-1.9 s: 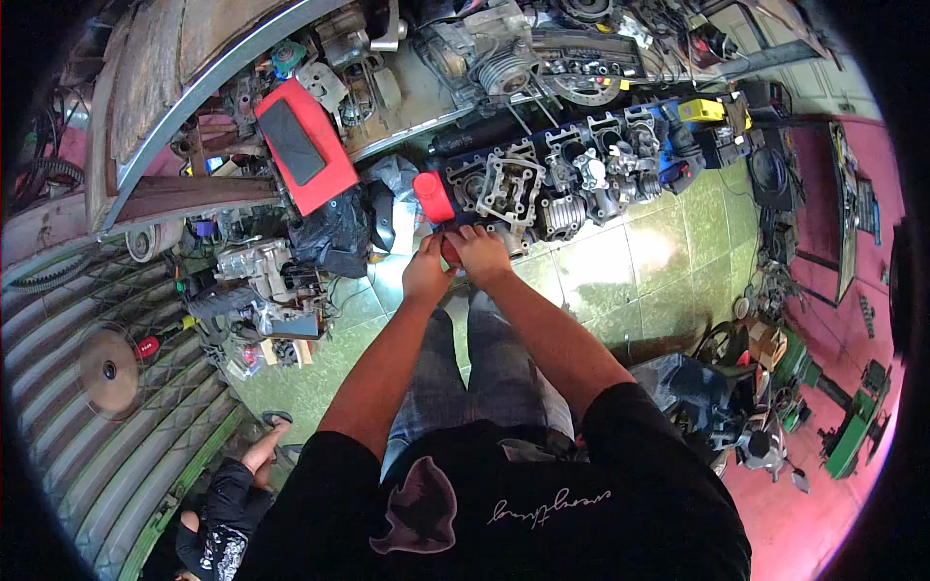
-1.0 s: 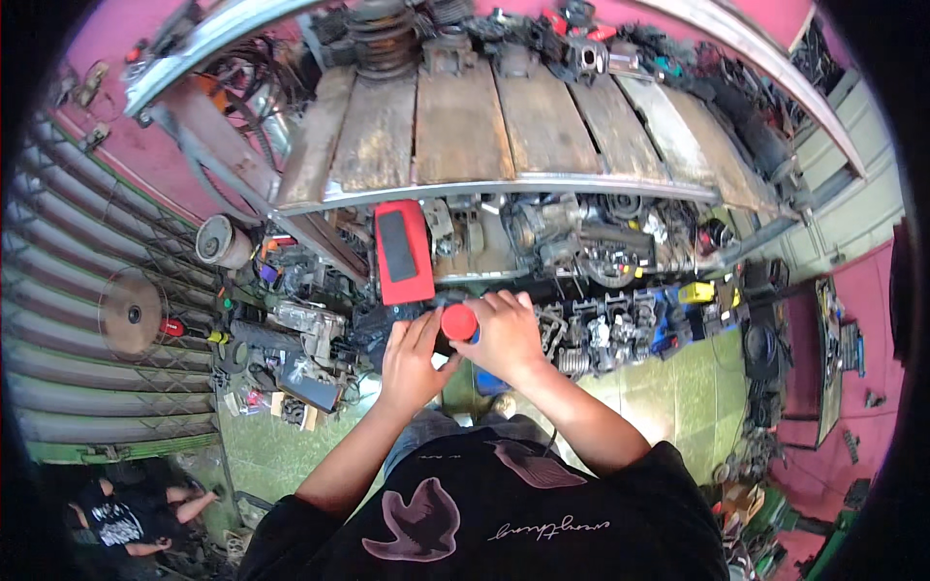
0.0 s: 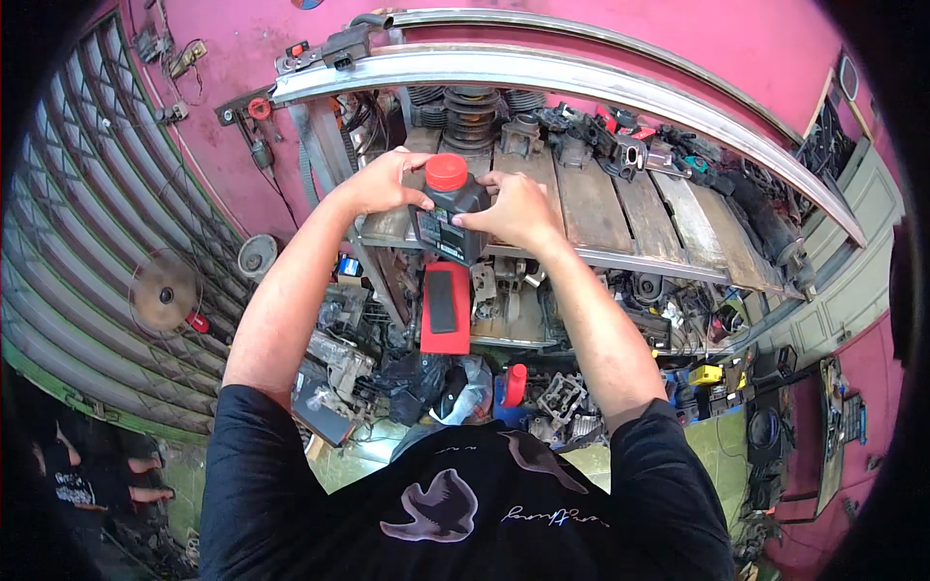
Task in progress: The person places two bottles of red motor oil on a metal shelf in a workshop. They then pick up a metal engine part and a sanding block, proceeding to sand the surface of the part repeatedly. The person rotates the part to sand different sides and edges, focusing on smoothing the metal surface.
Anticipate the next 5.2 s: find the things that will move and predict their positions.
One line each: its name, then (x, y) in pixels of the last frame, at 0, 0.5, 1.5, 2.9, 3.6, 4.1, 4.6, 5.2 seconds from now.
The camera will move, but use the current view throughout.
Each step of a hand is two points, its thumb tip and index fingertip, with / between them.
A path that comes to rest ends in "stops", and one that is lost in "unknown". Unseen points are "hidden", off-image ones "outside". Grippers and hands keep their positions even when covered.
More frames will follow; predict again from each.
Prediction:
dark grey oil bottle with red cap: (450, 215) (444, 185) stops
red oil bottle: (514, 385) (514, 385) (514, 385) (483, 335) (377, 177) (378, 179) (372, 191) (372, 191)
left hand: (431, 209)/(448, 161) (435, 205)/(433, 180) (450, 340)/(445, 312) (477, 362)/(468, 329) (398, 195)/(367, 193) (398, 206)/(370, 198) (418, 364)/(412, 345) (500, 463)/(494, 457)
right hand: (460, 225)/(484, 186) (433, 192)/(471, 184) (526, 351)/(532, 346) (506, 354)/(492, 315) (399, 228)/(408, 192) (400, 219)/(408, 197) (470, 404)/(468, 386) (577, 541)/(577, 538)

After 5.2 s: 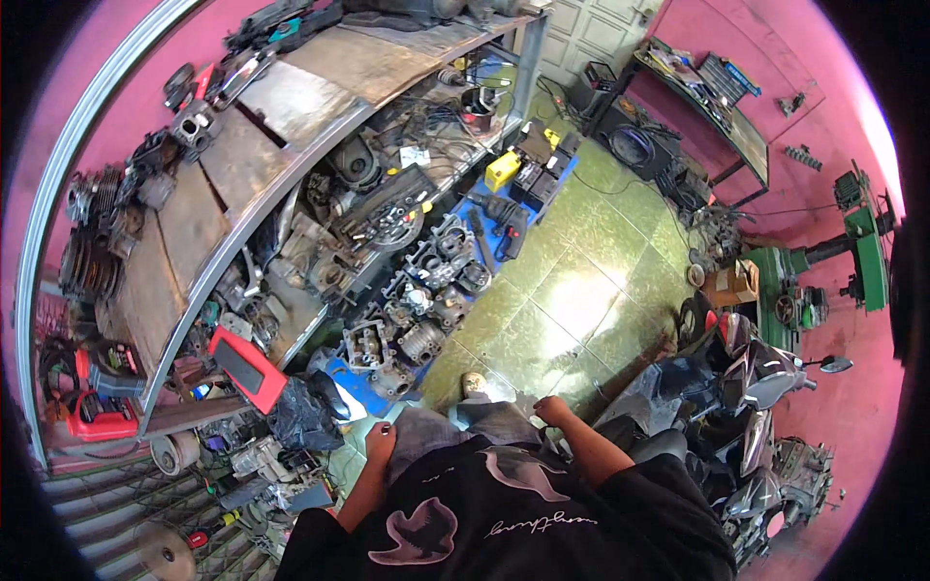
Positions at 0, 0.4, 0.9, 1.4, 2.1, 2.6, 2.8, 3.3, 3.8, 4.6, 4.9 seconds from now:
brown cloth pad: (536, 145) (536, 145) (536, 145) (539, 146) (547, 155) (492, 245) (453, 304) (416, 360) (354, 407) (219, 471) (216, 448)
left hand: (393, 426)/(387, 424) (392, 401)/(385, 399) (451, 272)/(446, 268) (527, 168)/(526, 157) (537, 175)/(537, 169) (472, 263)/(476, 246) (430, 319)/(433, 301) (402, 368)/(402, 363) (344, 407)/(333, 396) (232, 478)/(223, 464) (182, 460)/(169, 451)
right hand: (532, 414)/(530, 408) (540, 400)/(538, 397) (554, 284)/(554, 284) (544, 179)/(547, 166) (547, 175)/(546, 170) (503, 256)/(500, 245) (472, 308)/(465, 301) (437, 338)/(423, 340) (376, 384)/(362, 377) (241, 467)/(230, 449) (232, 432)/(214, 428)

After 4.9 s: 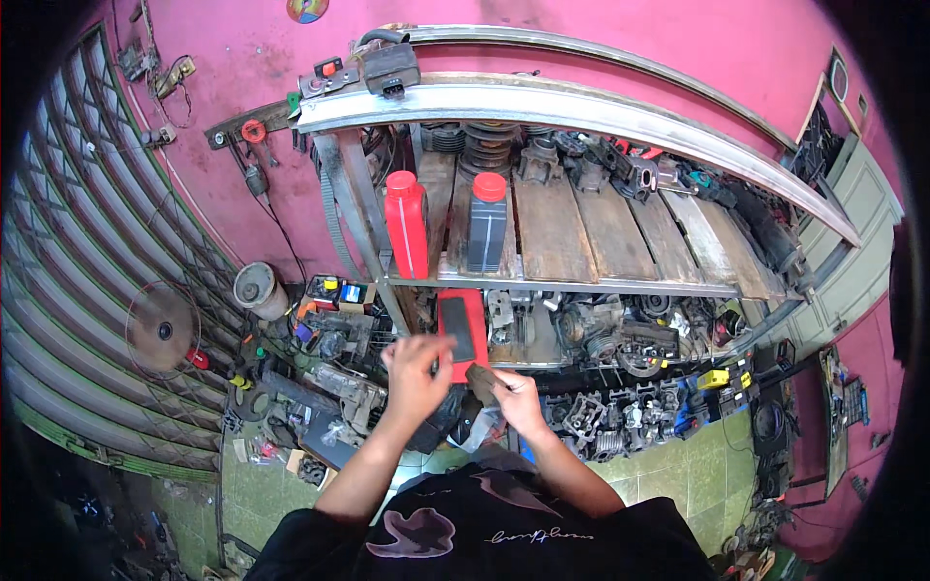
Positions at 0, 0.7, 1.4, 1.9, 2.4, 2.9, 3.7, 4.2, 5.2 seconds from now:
brown cloth pad: (482, 383) (465, 302) (400, 221) (412, 207) (422, 215) (440, 247) (445, 244) (413, 249) (459, 237)
left hand: (449, 359)/(448, 340) (417, 271)/(393, 256) (417, 288)/(410, 269) (408, 273)/(397, 245) (407, 271)/(394, 244) (409, 268)/(396, 247) (408, 268)/(396, 248) (405, 272)/(394, 251) (408, 275)/(399, 241)
right hand: (492, 385)/(480, 366) (471, 312)/(462, 288) (407, 257)/(388, 228) (417, 242)/(401, 212) (420, 250)/(406, 218) (432, 279)/(424, 252) (438, 276)/(428, 249) (418, 277)/(403, 255) (446, 269)/(446, 239)

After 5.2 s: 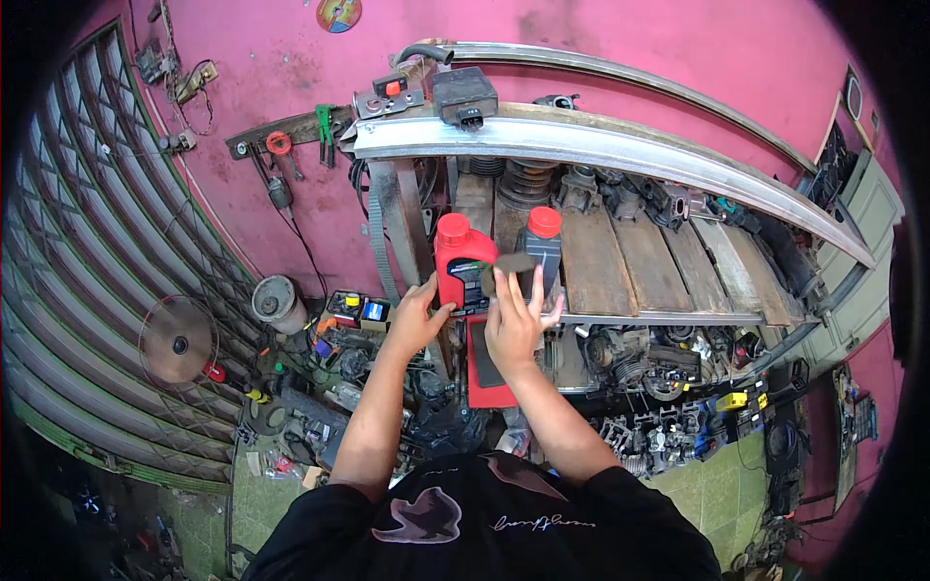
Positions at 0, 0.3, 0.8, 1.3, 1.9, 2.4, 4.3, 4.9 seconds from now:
red oil bottle: (464, 264) (456, 260) (458, 249) (464, 245) (467, 261) (457, 246) (462, 260) (454, 263)
brown cloth pad: (509, 270) (493, 256) (480, 260) (469, 260) (490, 314) (476, 232) (484, 299) (496, 242)
left hand: (453, 306)/(444, 270) (442, 297)/(431, 275) (460, 218)/(436, 214) (464, 217)/(452, 203) (466, 218)/(453, 202) (467, 217)/(451, 206) (477, 245)/(448, 196) (467, 237)/(446, 213)
right hand: (494, 301)/(496, 272) (490, 286)/(489, 252) (478, 295)/(468, 266) (473, 286)/(459, 264) (470, 342)/(478, 318) (459, 276)/(464, 236) (449, 315)/(481, 288) (479, 277)/(486, 240)

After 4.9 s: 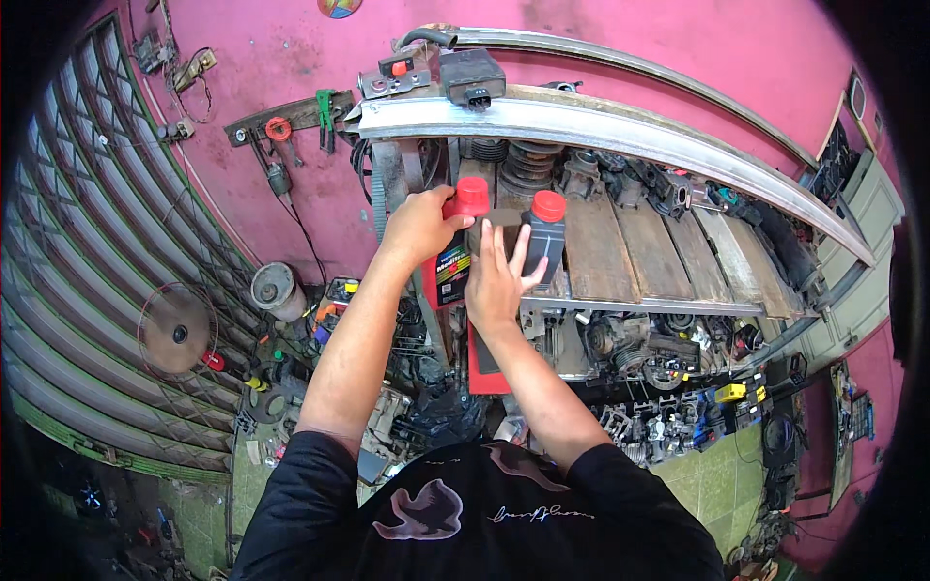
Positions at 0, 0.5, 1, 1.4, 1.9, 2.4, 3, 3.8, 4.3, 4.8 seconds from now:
red oil bottle: (456, 247) (457, 243) (461, 245) (457, 247) (465, 253) (472, 236) (469, 250) stops
brown cloth pad: (498, 227) (481, 235) (468, 290) (488, 275) (499, 303) (496, 257) (486, 295) (502, 225) (468, 184) (499, 225)
left hand: (469, 221)/(448, 197) (469, 215)/(452, 201) (469, 219)/(451, 203) (463, 224)/(443, 209) (468, 242)/(456, 219) (482, 236)/(474, 207) (485, 227)/(470, 207) (482, 244)/(435, 197) (482, 254)/(443, 203) (472, 253)/(441, 206)
right hand: (481, 261)/(489, 225) (471, 271)/(462, 240) (471, 319)/(456, 297) (480, 303)/(479, 270) (489, 327)/(491, 293) (470, 289)/(483, 252) (456, 320)/(478, 290) (499, 244)/(504, 211) (461, 197)/(463, 190) (495, 227)/(496, 224)

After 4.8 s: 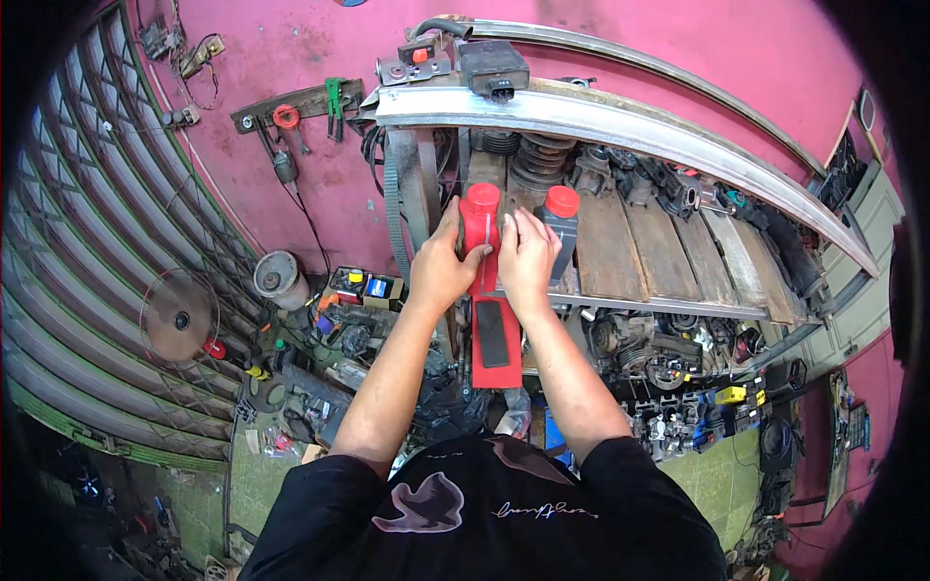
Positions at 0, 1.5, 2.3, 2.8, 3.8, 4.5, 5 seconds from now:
dark grey oil bottle with red cap: (558, 235) (558, 235) (544, 254) (544, 242) (561, 248) (568, 250) (558, 249)
red oil bottle: (480, 237) (459, 229) stops
brown cloth pad: (511, 218) (565, 286) (552, 276) (552, 242) (591, 271) (564, 293) (567, 244)
left hand: (484, 245)/(454, 197) (498, 313)/(489, 293) (537, 297)/(527, 273) (540, 282)/(531, 259) (537, 271)/(532, 255) (544, 251)/(532, 200) (563, 224)/(554, 197)
right hand: (508, 220)/(508, 216) (553, 302)/(560, 284) (545, 301)/(544, 279) (552, 266)/(546, 239) (576, 283)/(580, 271) (561, 307)/(566, 284) (565, 268)/(563, 240)

